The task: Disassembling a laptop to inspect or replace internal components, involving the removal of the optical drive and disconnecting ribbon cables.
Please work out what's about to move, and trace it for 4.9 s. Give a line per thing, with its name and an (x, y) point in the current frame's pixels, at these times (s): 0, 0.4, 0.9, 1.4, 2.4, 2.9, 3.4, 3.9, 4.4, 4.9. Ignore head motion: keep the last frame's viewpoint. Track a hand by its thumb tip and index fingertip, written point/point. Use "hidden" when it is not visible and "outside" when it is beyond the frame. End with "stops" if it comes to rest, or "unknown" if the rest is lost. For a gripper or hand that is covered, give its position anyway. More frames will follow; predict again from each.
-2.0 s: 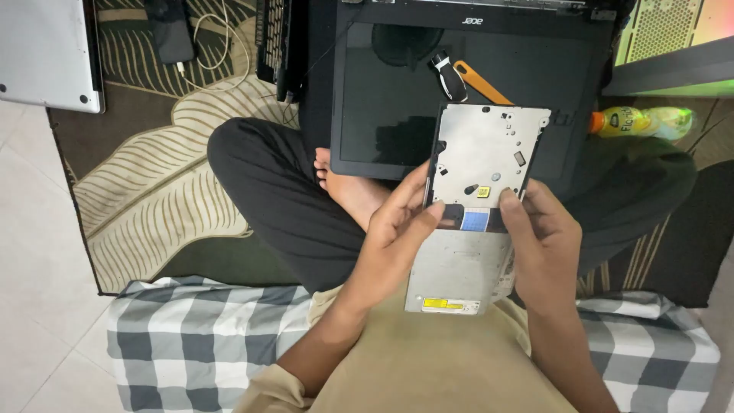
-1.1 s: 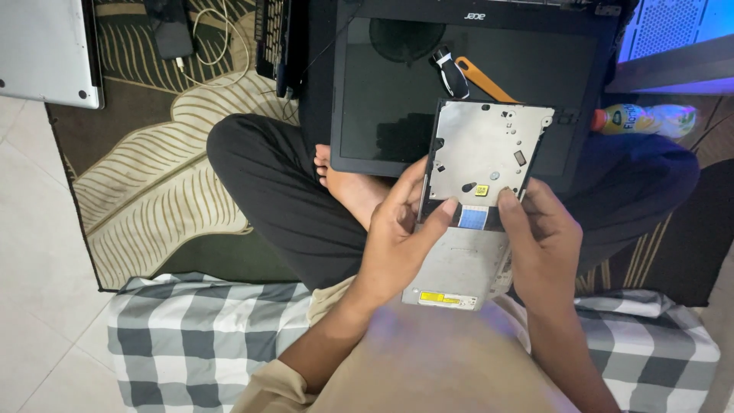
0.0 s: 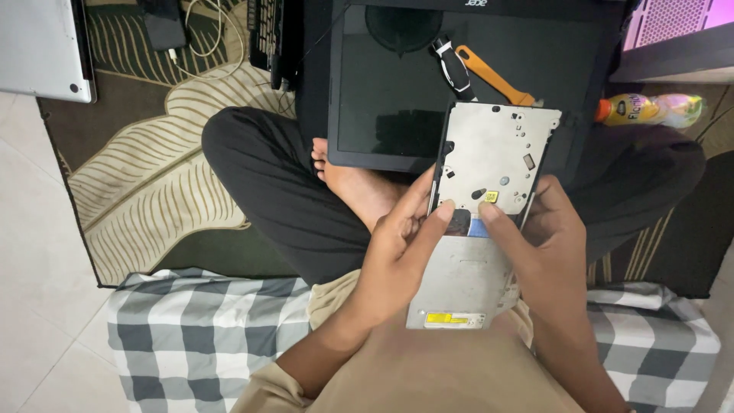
silver laptop optical drive: (479, 220) (491, 240) (487, 253) (500, 273) (504, 250) (502, 245) (497, 253) (476, 255) (466, 245) (471, 246)
left hand: (448, 206)/(445, 148) (467, 253)/(466, 170) (464, 222)/(431, 112) (455, 231)/(472, 145) (482, 240)/(482, 181) (478, 232)/(481, 203) (480, 233)/(474, 209) (459, 199)/(457, 141) (447, 201)/(457, 197) (446, 204)/(451, 155)
right hand: (493, 203)/(494, 178) (515, 201)/(487, 175) (498, 205)/(465, 189) (514, 229)/(475, 210) (518, 244)/(539, 193) (518, 240)/(535, 196) (517, 241)/(520, 192) (504, 236)/(484, 219) (479, 222)/(461, 224) (480, 226)/(468, 223)

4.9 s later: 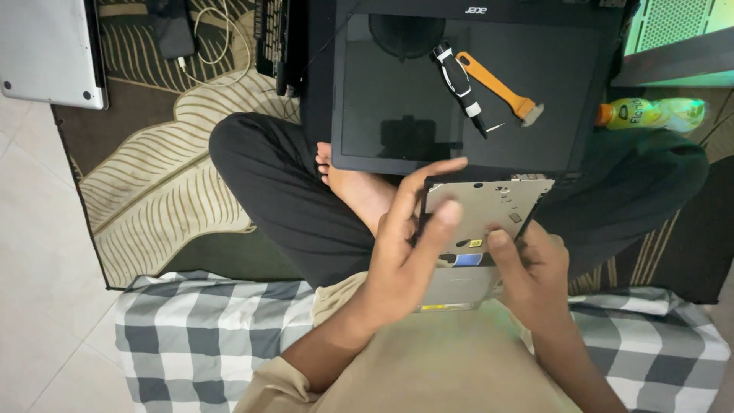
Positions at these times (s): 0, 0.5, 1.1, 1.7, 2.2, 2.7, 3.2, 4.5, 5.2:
silver laptop optical drive: (470, 248) (455, 245) (467, 225) (468, 219) (473, 221) (473, 220) (458, 211) (408, 251) (417, 195)
left hand: (445, 206)/(450, 158) (415, 176)/(440, 154) (467, 192)/(446, 132) (464, 179)/(448, 129) (462, 177)/(450, 129) (460, 176)/(449, 129) (438, 169)/(419, 123) (417, 220)/(424, 172) (400, 155)/(365, 127)
right hand: (480, 229)/(469, 226) (472, 234)/(470, 229) (480, 203)/(478, 203) (482, 201)/(479, 200) (483, 205)/(480, 201) (489, 202)/(487, 199) (539, 192)/(507, 199) (469, 195)/(461, 188) (544, 173)/(500, 153)

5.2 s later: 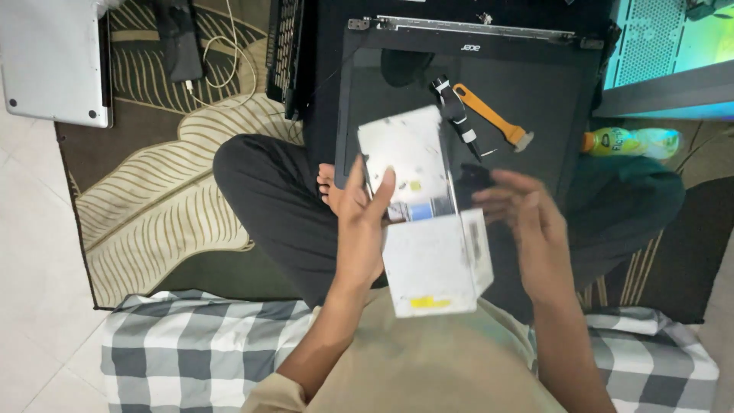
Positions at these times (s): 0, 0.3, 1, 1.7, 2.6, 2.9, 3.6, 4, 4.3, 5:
silver laptop optical drive: (420, 213) (418, 181) (444, 183) (468, 195) (473, 196) (476, 197) (446, 222) (447, 235) (438, 232) (421, 222)
left hand: (405, 175)/(370, 149) (407, 168)/(377, 143) (420, 177)/(388, 165) (395, 189)/(398, 187) (439, 196)/(445, 167) (432, 194)/(444, 166) (383, 208)/(409, 167) (398, 210)/(387, 136) (387, 206)/(375, 132) (367, 202)/(357, 130)
right hand: (540, 195)/(498, 176) (471, 240)/(466, 209) (509, 218)/(493, 204) (540, 199)/(541, 172) (526, 197)/(522, 166) (530, 197)/(525, 168) (495, 225)/(487, 220) (511, 229)/(530, 225) (519, 225)/(561, 212) (609, 204)/(575, 145)

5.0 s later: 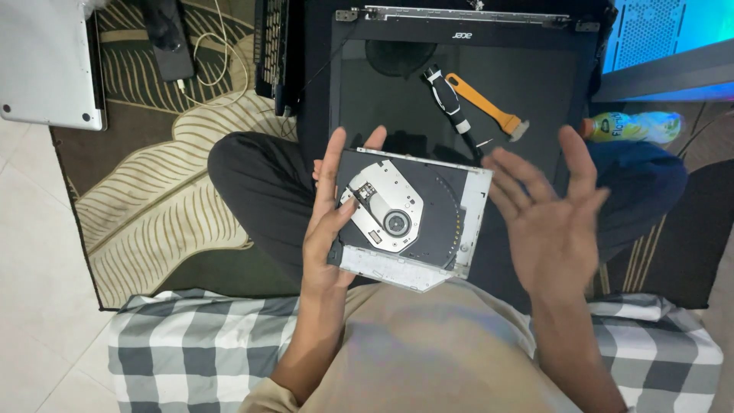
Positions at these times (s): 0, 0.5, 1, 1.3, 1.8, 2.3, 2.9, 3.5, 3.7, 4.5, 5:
silver laptop optical drive: (411, 219) (409, 195) (407, 172) (412, 171) (439, 187) (439, 188) (438, 189) (445, 187) (449, 189) (458, 184) (460, 181)
left hand: (354, 202)/(343, 128) (355, 190)/(324, 126) (359, 177)/(332, 127) (358, 181)/(334, 131) (367, 202)/(383, 169) (378, 197)/(385, 160) (380, 198)/(384, 167) (388, 192)/(394, 161) (410, 202)/(405, 162) (392, 201)/(401, 184) (379, 200)/(389, 183)
right hand: (601, 195)/(566, 135) (507, 145)/(490, 111) (512, 146)/(498, 111) (514, 148)/(499, 127) (516, 182)/(495, 159) (517, 191)/(502, 167) (518, 198)/(497, 176) (528, 192)/(508, 172) (544, 189)/(509, 167) (559, 183)/(541, 161) (577, 175)/(563, 151)

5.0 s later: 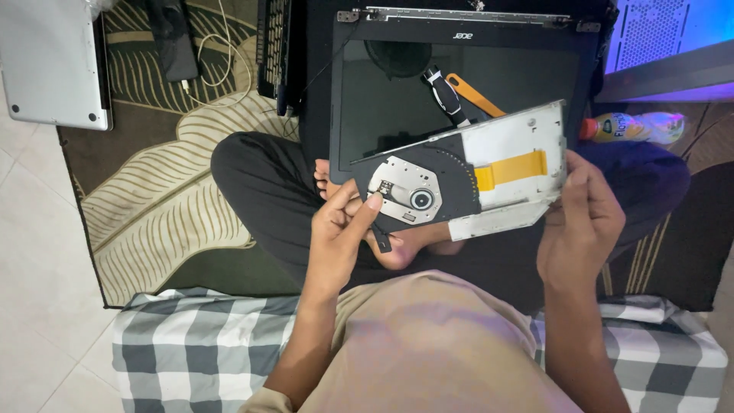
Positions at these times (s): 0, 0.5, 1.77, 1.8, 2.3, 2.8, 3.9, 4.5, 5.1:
silver laptop optical drive: (459, 180) (467, 174) (519, 132) (515, 133) (480, 135) (473, 144) (477, 142) (458, 144) (344, 192)
left hand: (378, 199)/(388, 182) (366, 197)/(375, 175) (409, 256)/(431, 244) (406, 259)/(430, 243) (454, 218)/(461, 182) (456, 216)/(451, 182) (462, 218)/(453, 181) (449, 217)/(438, 192) (368, 231)/(351, 216)
right hand: (576, 174)/(563, 151) (597, 168)/(585, 141) (485, 206)/(479, 176) (487, 208)/(480, 179) (490, 205)/(480, 172) (502, 201)/(482, 176) (499, 207)/(485, 172) (479, 206)/(468, 184) (489, 170)/(478, 157)

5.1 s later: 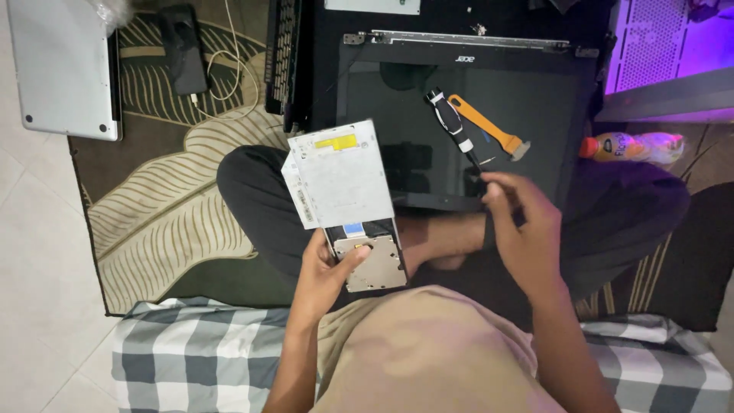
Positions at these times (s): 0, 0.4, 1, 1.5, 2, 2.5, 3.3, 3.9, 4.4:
silver laptop optical drive: (347, 206) (355, 178) (382, 128) (365, 130) (384, 122) stops
black and white screwdriver: (455, 130) (455, 130) (484, 77) (508, 105) (528, 116) (542, 152) (503, 217) (466, 158) (389, 161)
small thin metal pin: (486, 161) hidden hidden hidden hidden hidden (447, 236) hidden hidden
left hand: (370, 246)/(354, 230) (374, 210)/(360, 201) (398, 177)/(384, 143) (390, 169)/(368, 153) (400, 156)/(379, 124) (386, 186)/(353, 146) (437, 232)/(433, 243) (356, 210)/(360, 201) (386, 186)/(370, 132)
right hand: (491, 188)/(480, 175) (438, 137)/(468, 124) (515, 85)/(586, 24) (513, 116)/(598, 64) (505, 124)/(594, 86) (515, 161)/(600, 124) (490, 221)/(520, 185) (465, 154)/(480, 152) (402, 165)/(406, 139)

